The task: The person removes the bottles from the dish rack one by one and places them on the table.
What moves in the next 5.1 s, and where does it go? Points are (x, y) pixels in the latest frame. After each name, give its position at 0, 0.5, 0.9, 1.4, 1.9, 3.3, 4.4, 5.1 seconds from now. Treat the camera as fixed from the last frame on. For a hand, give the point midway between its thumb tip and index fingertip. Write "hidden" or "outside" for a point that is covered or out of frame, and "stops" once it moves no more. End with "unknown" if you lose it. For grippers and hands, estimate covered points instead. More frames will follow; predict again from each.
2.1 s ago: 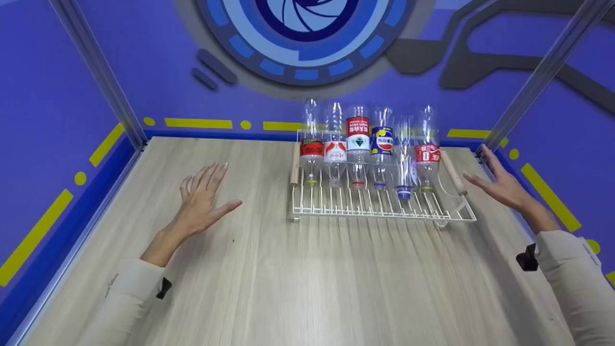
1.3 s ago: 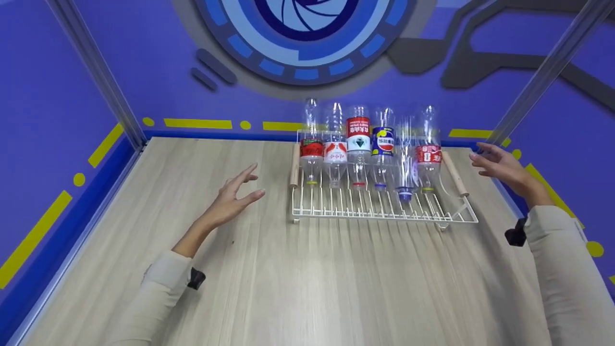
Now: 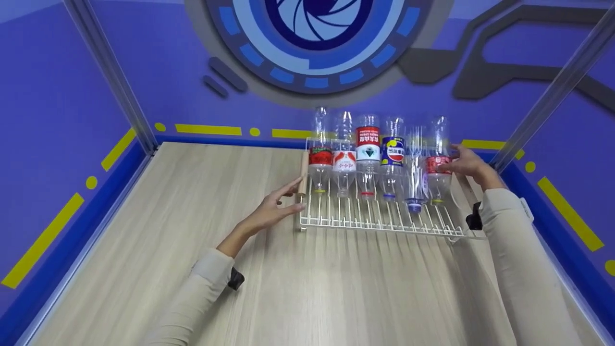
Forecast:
clear Coca-Cola bottle with red label: (438, 161) (439, 160) (440, 161) (441, 159) (448, 153) (398, 157) (373, 204) (365, 213)
left hand: (306, 194) (306, 195) (306, 194) (305, 195) (305, 195) (306, 196) (331, 200) (336, 222)
right hand: (447, 161) (444, 160) (444, 161) (446, 160) (455, 151) (411, 160) (389, 206) (391, 214)

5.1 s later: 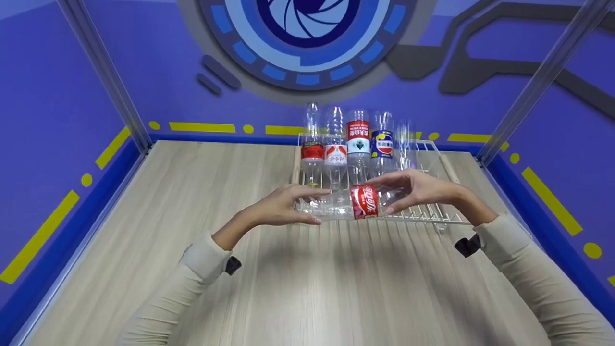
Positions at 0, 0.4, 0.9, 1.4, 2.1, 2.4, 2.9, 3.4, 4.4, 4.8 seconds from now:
clear Coca-Cola bottle with red label: (356, 202) (339, 192) (318, 174) (285, 151) (265, 147) (263, 145) (268, 152) (270, 156) stops
left hand: (328, 211) (313, 201) (295, 186) (278, 177) (273, 177) (272, 173) (270, 170) (275, 176) stops
right hand: (380, 202) (420, 167) (455, 168) (454, 176) (456, 182) stops

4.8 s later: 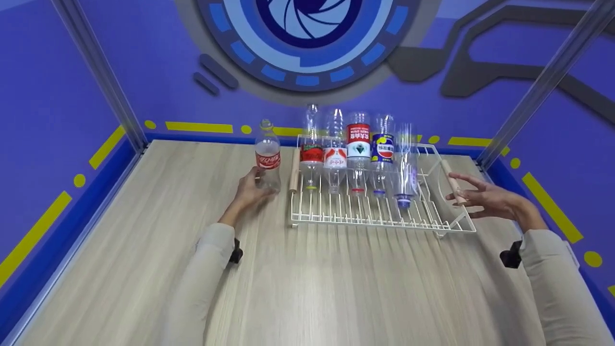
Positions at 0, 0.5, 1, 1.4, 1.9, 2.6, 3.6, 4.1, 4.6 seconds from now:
left hand: (274, 183) (279, 183) (272, 185) (286, 190) (298, 193) stops
right hand: (456, 187) (456, 188) (455, 188) (456, 189) (455, 186) (445, 168) (414, 189) (414, 186) (418, 182)

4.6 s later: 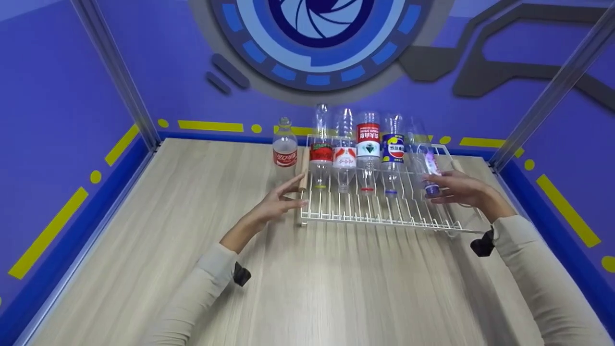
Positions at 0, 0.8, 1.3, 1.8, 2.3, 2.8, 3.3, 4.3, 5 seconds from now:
clear Ganten bottle with purple neck: (424, 158) (440, 136) (415, 124) (373, 182) (371, 187) (362, 196) (364, 197) (307, 146) (251, 124)
left hand: (309, 192) (309, 191) (309, 191) (309, 191) (311, 193) (327, 204) (328, 206) (284, 177) (257, 164)
right hand: (428, 182) (455, 154) (440, 152) (413, 185) (413, 191) (405, 196) (407, 195) (466, 176) (466, 187)

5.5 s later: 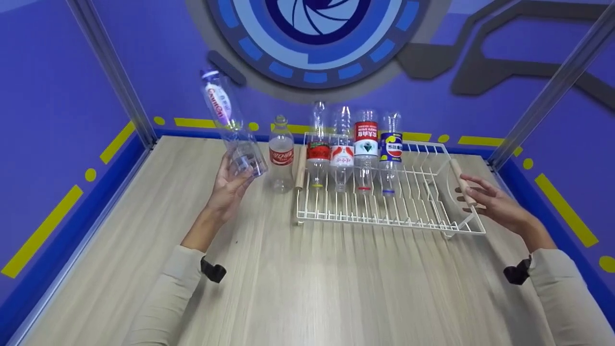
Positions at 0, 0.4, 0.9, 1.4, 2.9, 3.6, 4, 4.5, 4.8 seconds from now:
clear Ganten bottle with purple neck: (234, 127) (229, 131) (241, 143) (254, 152) (256, 157) stops
left hand: (245, 162) (246, 162) (252, 170) (259, 177) (251, 187) (290, 194) (307, 195) stops
right hand: (466, 188) (466, 188) (466, 188) (466, 187) (467, 187) (467, 187) (467, 187) (467, 188) (472, 172)

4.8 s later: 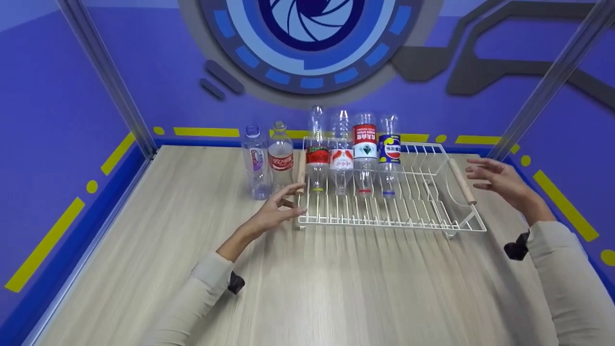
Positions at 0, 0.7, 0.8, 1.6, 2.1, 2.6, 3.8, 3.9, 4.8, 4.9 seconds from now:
clear Pepsi bottle with blue and yellow label: (389, 157) (389, 157) (389, 157) (389, 156) (391, 153) (401, 147) (398, 129) (389, 140) (362, 191) (361, 194)
right hand: (471, 170) (420, 163) (412, 169) (397, 169) (402, 167) (416, 166) (430, 143) (422, 149) (395, 190) (394, 193)

